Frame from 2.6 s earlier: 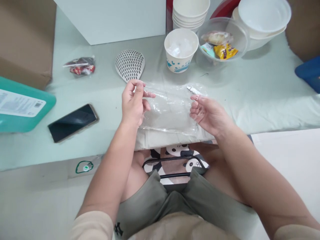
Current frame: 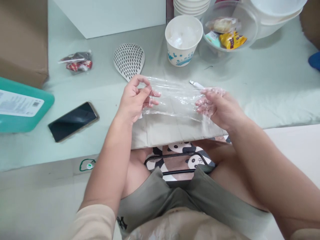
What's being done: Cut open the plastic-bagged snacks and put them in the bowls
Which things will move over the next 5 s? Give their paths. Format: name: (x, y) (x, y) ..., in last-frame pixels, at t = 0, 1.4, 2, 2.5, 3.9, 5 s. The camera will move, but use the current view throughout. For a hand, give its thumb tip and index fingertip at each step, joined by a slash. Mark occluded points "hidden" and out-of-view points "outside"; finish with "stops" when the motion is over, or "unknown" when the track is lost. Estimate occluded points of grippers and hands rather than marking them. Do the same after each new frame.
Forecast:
clear plastic wrap: (176, 99) (176, 99) (177, 97) (178, 94) (170, 114) (160, 105)
left hand: (156, 83)/(149, 85) (152, 92)/(146, 88) (154, 92)/(145, 86) (152, 91)/(147, 89) (166, 90)/(155, 83) (147, 77)/(142, 70)
right hand: (201, 92)/(203, 94) (198, 96)/(204, 96) (202, 94)/(205, 91) (200, 93)/(205, 93) (167, 133)/(170, 136) (173, 133)/(168, 134)

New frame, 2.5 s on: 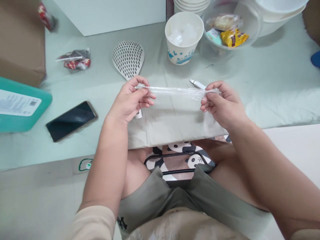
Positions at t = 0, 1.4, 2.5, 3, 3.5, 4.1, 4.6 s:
clear plastic wrap: (178, 93) (170, 114) (160, 104) (172, 100) (183, 110) (215, 92) (188, 108)
left hand: (151, 90)/(147, 88) (166, 89)/(154, 82) (146, 75)/(141, 68) unknown
right hand: (201, 92)/(205, 92) (167, 133)/(170, 136) (173, 133)/(168, 134) (174, 131)/(171, 141) (185, 117)/(175, 127) (209, 90)/(194, 82) (193, 101)/(185, 96)

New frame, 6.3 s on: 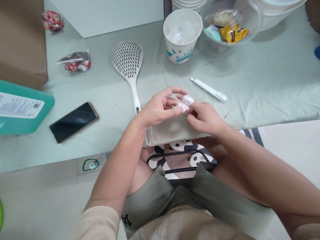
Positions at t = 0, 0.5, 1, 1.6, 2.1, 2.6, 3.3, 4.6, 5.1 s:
clear plastic wrap: (186, 103) (187, 105) (181, 96) (186, 102) (187, 106) (186, 103) (189, 104) (187, 103) (179, 97)
left hand: (186, 111)/(187, 95) (185, 113)/(192, 102) (186, 104)/(184, 95) (195, 101)/(185, 108) (198, 105)/(187, 111) (195, 108)/(188, 109) (198, 108)/(189, 112) (189, 106)/(185, 108) (180, 101)/(176, 100)
right hand: (188, 116)/(180, 112) (186, 121)/(181, 116) (189, 108)/(183, 103) (191, 98)/(189, 101) (184, 104)/(190, 105) (183, 103)/(187, 104) (191, 97)/(189, 105) (190, 104)/(193, 111) (192, 99)/(190, 108)

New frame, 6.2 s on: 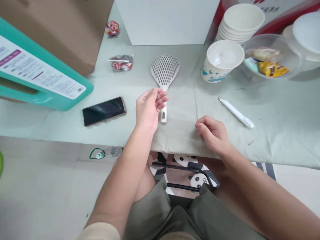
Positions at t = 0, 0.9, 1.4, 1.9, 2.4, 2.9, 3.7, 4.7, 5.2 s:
dark snack packet in clear plastic: (122, 59) (120, 61) (127, 57) (175, 90) (211, 116) (210, 118) (210, 119) (202, 121) (201, 123)
left hand: (159, 82)/(161, 91) (107, 80)/(123, 75) (113, 80)/(126, 79) unknown
right hand: (197, 125)/(197, 131) (126, 71)/(121, 59) (132, 60)/(132, 62) (178, 92)/(180, 99) (221, 118)/(213, 122) (218, 123)/(212, 126) (217, 122)/(213, 129) (212, 131)/(217, 120) (233, 117)/(236, 106)

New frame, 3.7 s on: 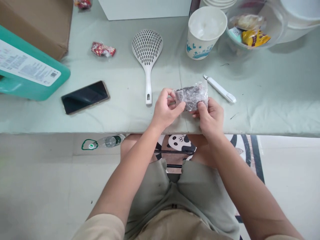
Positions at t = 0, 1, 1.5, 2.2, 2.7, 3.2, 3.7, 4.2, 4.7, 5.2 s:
dark snack packet in clear plastic: (191, 96) (183, 101) (179, 103) (194, 101) (194, 96) (195, 99) (195, 99) stops
white utility knife: (220, 89) (220, 89) (217, 86) (206, 96) (202, 105) (203, 113) (197, 105) (199, 111) (200, 117) (201, 121)
left hand: (185, 104)/(174, 99) (166, 92)/(164, 93) (170, 90)/(170, 95) (188, 97)/(193, 89) (189, 90)/(188, 74) (186, 92)/(190, 75) stops
right hand: (197, 98)/(195, 107) (194, 108)/(198, 97) (217, 95)/(219, 84) (206, 102)/(202, 100) (197, 107)/(197, 94) (201, 111)/(200, 96) (196, 109)/(193, 94) (198, 115)/(195, 100) (198, 123)/(198, 107) (199, 128)/(198, 112)

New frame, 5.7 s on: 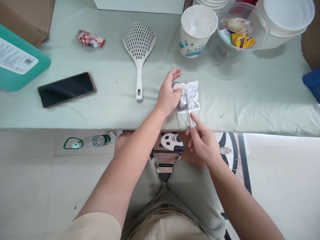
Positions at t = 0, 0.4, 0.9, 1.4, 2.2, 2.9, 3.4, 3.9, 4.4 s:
dark snack packet in clear plastic: (188, 97) (187, 97) (188, 97) (188, 98) (187, 98) (169, 94) (169, 100) (171, 98) (173, 93)
white utility knife: (192, 121) (192, 124) (191, 126) (207, 125) (220, 98) (216, 96) stops
left hand: (180, 90)/(182, 71) (179, 90)/(182, 71) (176, 91)/(181, 72) (177, 91)/(180, 72) (176, 92)/(181, 76) (167, 85)/(167, 72) (167, 85)/(167, 72) (171, 84)/(168, 71) (169, 80)/(165, 81)
right hand: (191, 129)/(191, 113) (192, 132)/(189, 117) (191, 135)/(187, 122) (204, 133)/(205, 118) (217, 105)/(216, 100) (174, 95)/(172, 86) (182, 89)/(180, 89) (184, 86)/(183, 88) (198, 80)/(196, 77)

